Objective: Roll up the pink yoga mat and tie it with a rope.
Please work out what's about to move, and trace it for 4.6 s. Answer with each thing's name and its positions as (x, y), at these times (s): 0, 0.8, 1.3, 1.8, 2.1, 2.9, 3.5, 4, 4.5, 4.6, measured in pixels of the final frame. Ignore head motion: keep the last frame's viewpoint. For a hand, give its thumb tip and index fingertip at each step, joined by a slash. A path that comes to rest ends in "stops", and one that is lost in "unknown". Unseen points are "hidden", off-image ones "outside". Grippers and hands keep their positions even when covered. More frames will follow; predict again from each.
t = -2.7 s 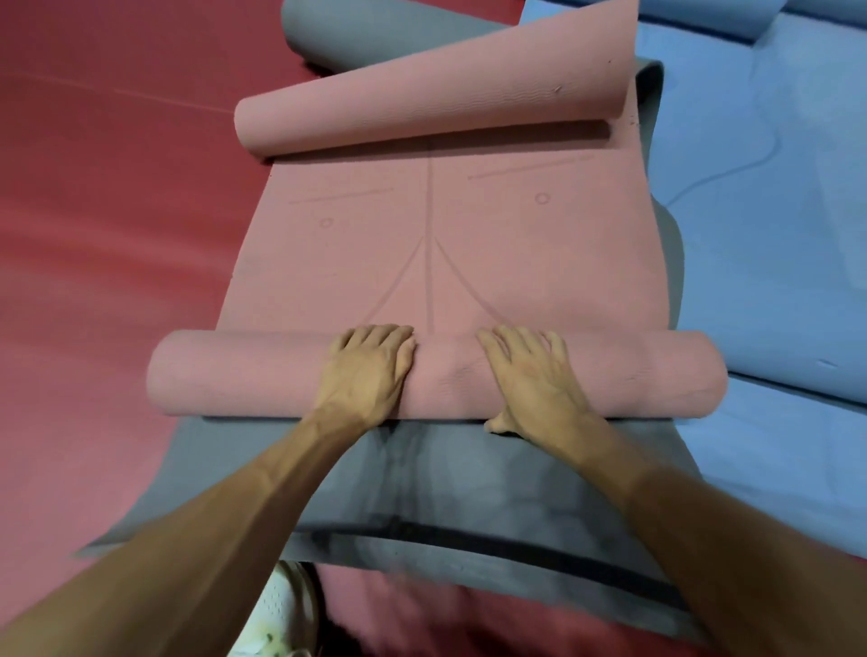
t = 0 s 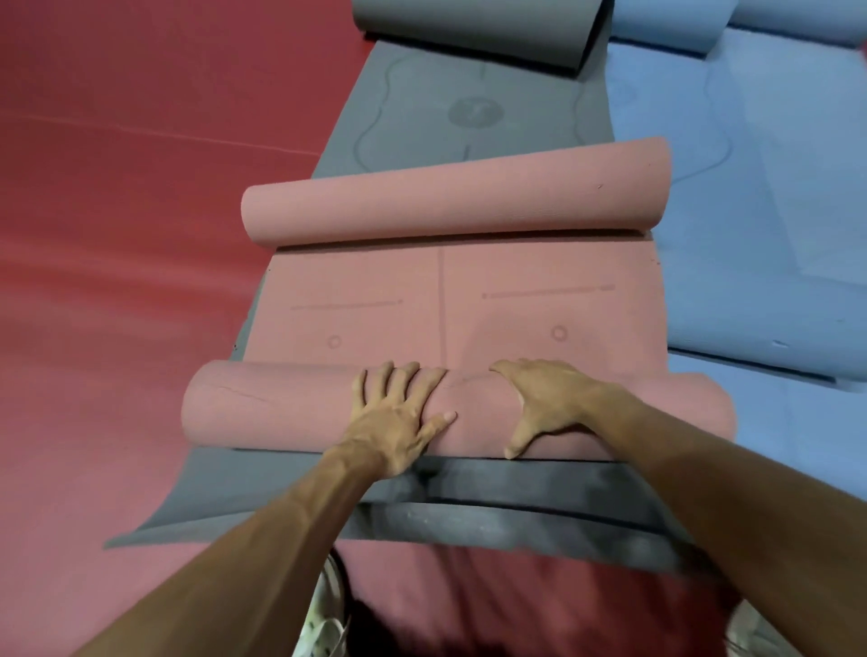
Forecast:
pink yoga mat: (454, 359) (455, 332) (468, 335) (496, 379) (494, 378) (486, 349) (508, 391) (504, 366) (505, 346) (502, 346)
left hand: (446, 411)/(437, 364) (444, 328)/(434, 333) (448, 396)/(436, 338) (454, 426)/(442, 370) (450, 412)/(445, 361) (453, 338)/(443, 332) (470, 434)/(442, 393) (486, 383)/(456, 338) (465, 324)/(450, 289) (459, 314)/(447, 284)
right hand: (502, 444)/(489, 377) (505, 450)/(508, 347) (499, 419)/(506, 346) (537, 452)/(534, 372) (537, 462)/(525, 360) (502, 423)/(486, 329) (529, 461)/(500, 363) (516, 438)/(517, 322) (546, 445)/(527, 340) (541, 456)/(525, 348)

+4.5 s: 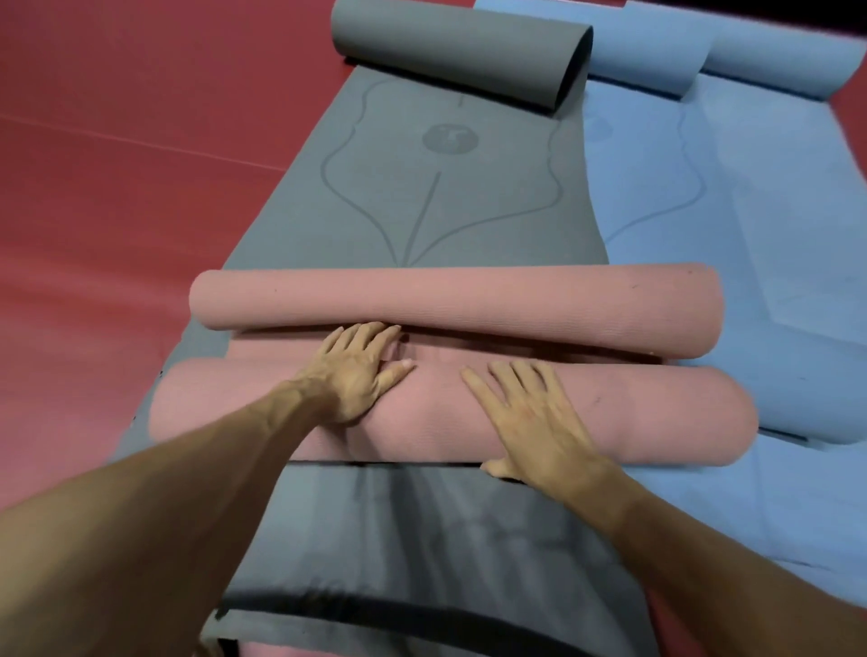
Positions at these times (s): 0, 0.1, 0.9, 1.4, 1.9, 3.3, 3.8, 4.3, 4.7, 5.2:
pink yoga mat: (454, 386) (451, 385) (443, 423) (443, 429) (443, 400) (468, 459) (468, 424) (466, 408) (468, 417) (471, 415)
right hand: (494, 499)/(479, 380) (488, 512)/(477, 388) (463, 456)/(470, 411) (457, 501)/(466, 379) (494, 504)/(488, 387) (507, 474)/(498, 406) (520, 541)/(515, 410) (510, 496)/(520, 387) (481, 388)/(511, 362) (482, 373)/(515, 364)

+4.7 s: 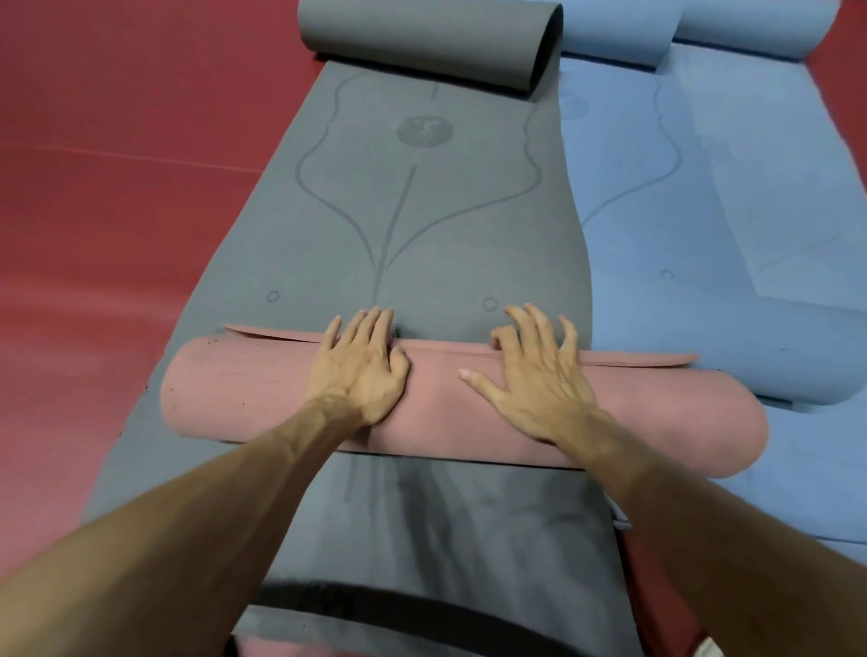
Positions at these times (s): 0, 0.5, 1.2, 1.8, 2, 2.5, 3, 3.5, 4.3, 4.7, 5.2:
pink yoga mat: (454, 402) (456, 400) (450, 425) (451, 447) (473, 398) outside outside outside hidden hidden hidden
left hand: (397, 344)/(387, 305) (410, 341)/(409, 308) (454, 458)/(429, 373) (479, 506)/(478, 385) (582, 473)/(569, 332) outside outside outside unknown
right hand: (463, 373)/(493, 346) (463, 358)/(498, 347) (464, 419)/(504, 384) (557, 407)/(558, 363) (823, 329)/(820, 270) outside outside outside unknown

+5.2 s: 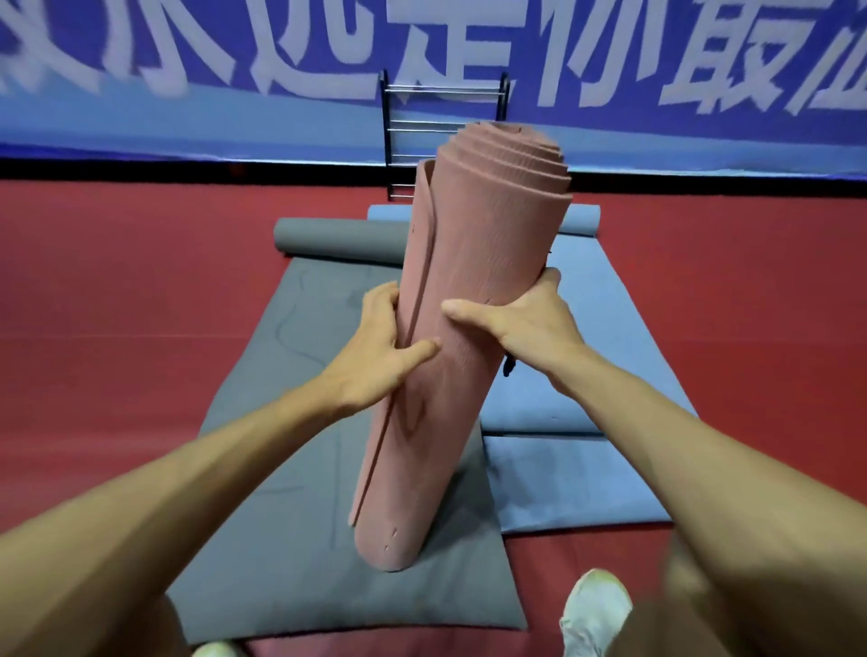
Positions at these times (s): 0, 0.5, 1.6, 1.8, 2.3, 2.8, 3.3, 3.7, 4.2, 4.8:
pink yoga mat: (454, 345) (380, 356) (372, 354) (384, 356) (406, 365) (395, 356) (404, 368) (417, 380) (422, 377) (400, 372)
black rope loop: (512, 355) (447, 306) (490, 225) (466, 216) (494, 228) (439, 194) (427, 184) (439, 254) (450, 244) (418, 239)
left hand: (446, 341)/(420, 287) (416, 252)/(325, 203) (421, 242)/(343, 182) (438, 244)/(358, 182) (451, 242)/(382, 181) (320, 194)/(335, 210) (294, 169)/(324, 180) (333, 223)/(365, 208) (358, 241)/(395, 166) (337, 220)/(377, 188)
right hand: (445, 301)/(516, 278) (385, 362)/(428, 291) (449, 164)/(389, 137) (443, 155)/(417, 155) (467, 188)/(460, 191) (464, 160)/(453, 171) (517, 93)/(502, 118) (492, 213)/(467, 223) (505, 245)/(477, 205) (505, 275)/(447, 214)

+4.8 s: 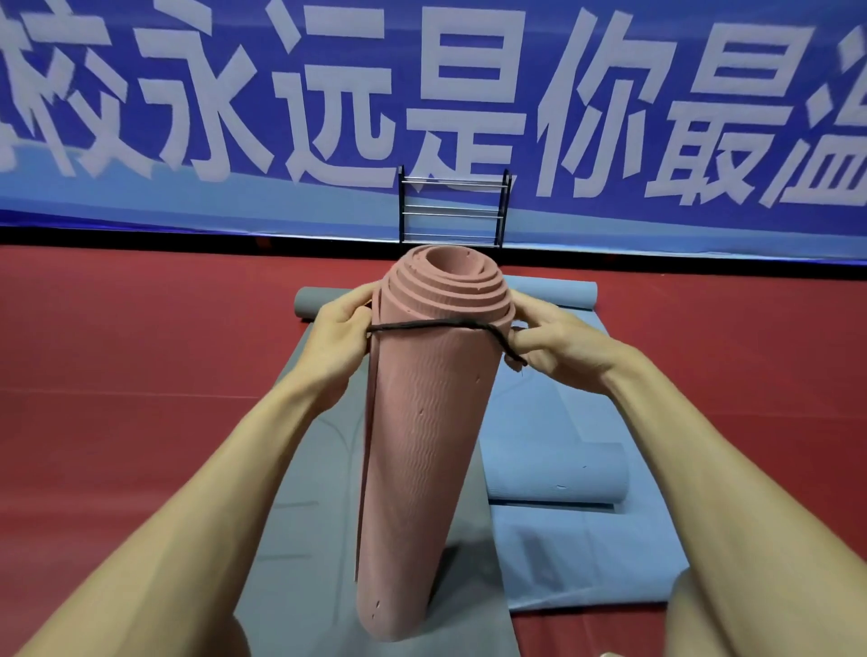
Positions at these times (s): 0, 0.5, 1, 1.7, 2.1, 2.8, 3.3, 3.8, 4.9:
pink yoga mat: (423, 433) (421, 436) (418, 435) (430, 430) (426, 431) (416, 425) (412, 414) (426, 386) (614, 249)
black rope loop: (444, 325) (433, 375) (426, 367) (446, 378) (445, 384) (428, 420) (415, 433) (422, 401) (641, 255)
left hand: (376, 306)/(410, 282) (370, 330)/(406, 312) (356, 330)/(376, 309) (443, 376)/(420, 320) (432, 361)/(401, 298) (411, 439)/(396, 343) (415, 440)/(379, 362) (416, 438)/(384, 380) (662, 265)/(599, 251)
right hand: (512, 353)/(464, 303) (508, 338)/(471, 314) (498, 346)/(481, 327) (449, 396)/(474, 338) (463, 345)/(473, 305) (432, 380)/(457, 329) (407, 431)/(438, 360) (454, 390)/(475, 357) (654, 355)/(701, 242)

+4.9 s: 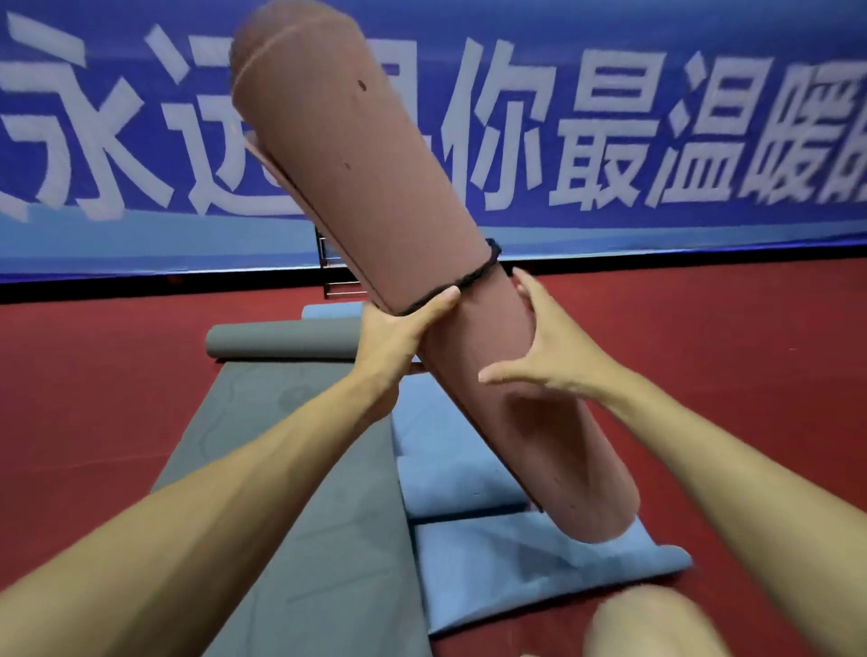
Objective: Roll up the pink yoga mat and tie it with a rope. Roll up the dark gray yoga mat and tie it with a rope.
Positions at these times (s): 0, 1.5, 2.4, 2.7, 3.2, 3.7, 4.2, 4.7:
pink yoga mat: (440, 278) (810, 645) (530, 539) (530, 539) (530, 539) (530, 539) (530, 539) hidden
black rope loop: (457, 283) (743, 572) hidden hidden hidden hidden (581, 589) hidden
dark gray yoga mat: (278, 413) (278, 413) (278, 413) (278, 413) (241, 522) (244, 516) (275, 502) (290, 508)
left hand: (466, 293)/(428, 281) (693, 588)/(707, 594) (270, 540)/(282, 541) (227, 618)/(244, 612) outside outside (313, 637)/(313, 621) outside
right hand: (468, 378)/(517, 264) outside/(800, 612) (419, 518)/(411, 492) (333, 621)/(336, 603) outside (321, 643)/(314, 651) (406, 605)/(394, 602) (364, 650)/(358, 641)

